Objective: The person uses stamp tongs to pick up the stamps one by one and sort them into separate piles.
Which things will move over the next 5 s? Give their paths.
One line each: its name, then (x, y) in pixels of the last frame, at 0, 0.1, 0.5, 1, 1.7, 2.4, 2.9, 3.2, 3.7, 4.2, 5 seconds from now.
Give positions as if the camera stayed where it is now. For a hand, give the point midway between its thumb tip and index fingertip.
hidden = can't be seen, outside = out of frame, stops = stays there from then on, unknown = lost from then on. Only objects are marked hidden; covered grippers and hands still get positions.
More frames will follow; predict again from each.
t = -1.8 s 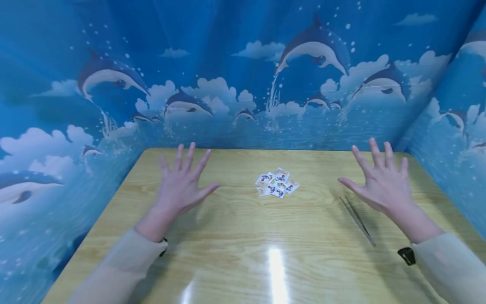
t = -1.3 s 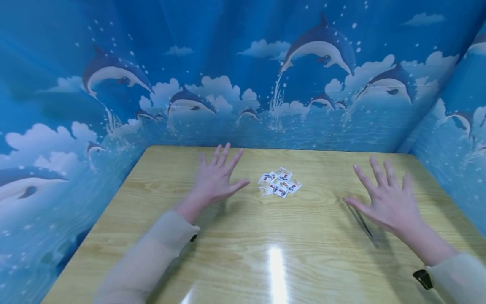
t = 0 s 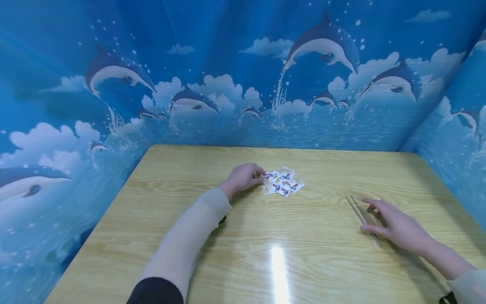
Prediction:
metal stamp tongs: (364, 222) (364, 222) (366, 221) (363, 214) (356, 211) (334, 176) (319, 170) (311, 169) (292, 170) (284, 171) (285, 172)
right hand: (362, 213) (362, 215) (362, 217) (363, 214) (356, 213) (334, 179) (322, 172) (311, 170) (292, 170) (287, 171) (288, 171)

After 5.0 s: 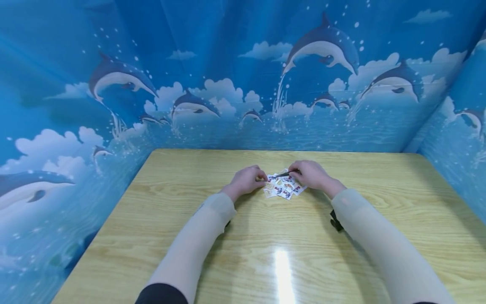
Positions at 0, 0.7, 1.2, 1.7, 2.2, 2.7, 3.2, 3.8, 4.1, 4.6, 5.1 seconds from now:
metal stamp tongs: (286, 174) (286, 174) (289, 172) (307, 189) (308, 208) (307, 210) (310, 216) (304, 210) (307, 213) (306, 216) (302, 213)
white illustrated postage stamp: (273, 179) (272, 179) (272, 176) (284, 196) (288, 217) (287, 218) (287, 220) (287, 221) (287, 222) stops
left hand: (267, 183) (266, 183) (265, 180) (275, 194) (282, 218) stops
right hand: (289, 173) (288, 173) (291, 171) (310, 190) (310, 209) (309, 211) (310, 217) (305, 211) (308, 214) (307, 218) (303, 214)

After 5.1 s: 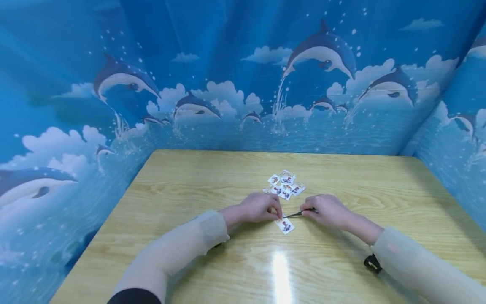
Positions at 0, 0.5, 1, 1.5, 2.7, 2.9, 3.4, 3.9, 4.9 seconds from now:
metal stamp tongs: (301, 213) (303, 212) (304, 214) (304, 213) (355, 182) (358, 181) (356, 176) (355, 176) (330, 178)
white illustrated postage stamp: (285, 225) (286, 221) (283, 223) (286, 222) (334, 185) (339, 184) (338, 180) stops
left hand: (279, 219) (280, 218) (279, 218) (278, 214) (267, 196) stops
right hand: (302, 214) (304, 214) (304, 216) (305, 214) (358, 182) (360, 180) (357, 177) (356, 176) (332, 179)

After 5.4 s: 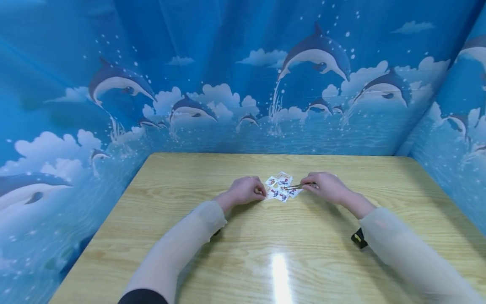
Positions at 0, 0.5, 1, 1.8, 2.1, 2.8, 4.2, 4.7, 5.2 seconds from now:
metal stamp tongs: (300, 187) (286, 194) (283, 195) (283, 196) (283, 196) (286, 196) (289, 197) (301, 212) (301, 211)
white illustrated postage stamp: hidden hidden hidden (270, 199) (270, 201) (268, 203) (271, 203) (280, 214) (280, 215)
left hand: (265, 198) (265, 198) (264, 198) (263, 200) (263, 200) (262, 204) (263, 206) (272, 218) (273, 216)
right hand: (301, 187) (287, 195) (284, 195) (284, 196) (284, 198) (287, 197) (290, 196) (303, 212) (301, 212)

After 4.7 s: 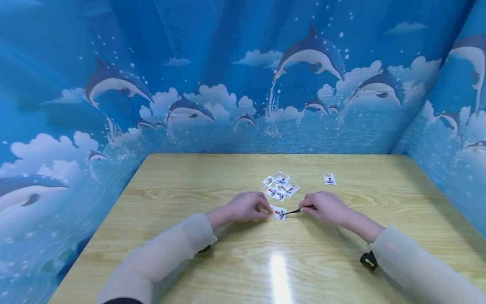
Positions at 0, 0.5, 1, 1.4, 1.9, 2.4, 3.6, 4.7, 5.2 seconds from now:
metal stamp tongs: (298, 210) (298, 210) (294, 206) (295, 211) (293, 210) (291, 211) (327, 196) (356, 180) (355, 180)
white illustrated postage stamp: (278, 213) (278, 214) (278, 215) (276, 217) (276, 219) (274, 219) (307, 200) (338, 183) (338, 184)
left hand: (270, 217) (270, 215) (270, 215) (270, 214) (271, 217) (271, 216) (265, 196) stops
right hand: (300, 210) (299, 210) (295, 206) (296, 212) (293, 210) (293, 212) (328, 195) (359, 179) (357, 180)

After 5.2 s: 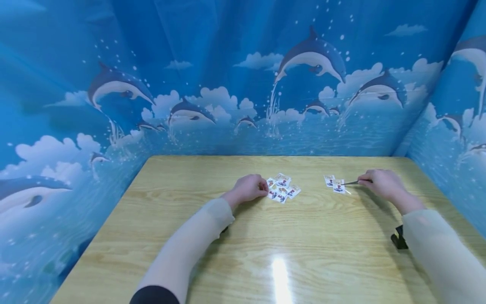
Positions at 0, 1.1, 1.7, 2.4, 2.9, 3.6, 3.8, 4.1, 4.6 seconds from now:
metal stamp tongs: (356, 182) (331, 178) (287, 182) (284, 185) (283, 184) (284, 183) (286, 188) (292, 202) (294, 210)
white illustrated postage stamp: (273, 194) (273, 194) (273, 194) (273, 194) (273, 194) (272, 192) (274, 195) (279, 211) (282, 220)
left hand: (267, 194) (268, 194) (267, 194) (267, 194) (267, 194) (264, 192) (265, 194) (269, 207) (273, 220)
right hand: (359, 182) (332, 178) (289, 183) (285, 184) (284, 183) (285, 184) (288, 187) (294, 201) (296, 211)

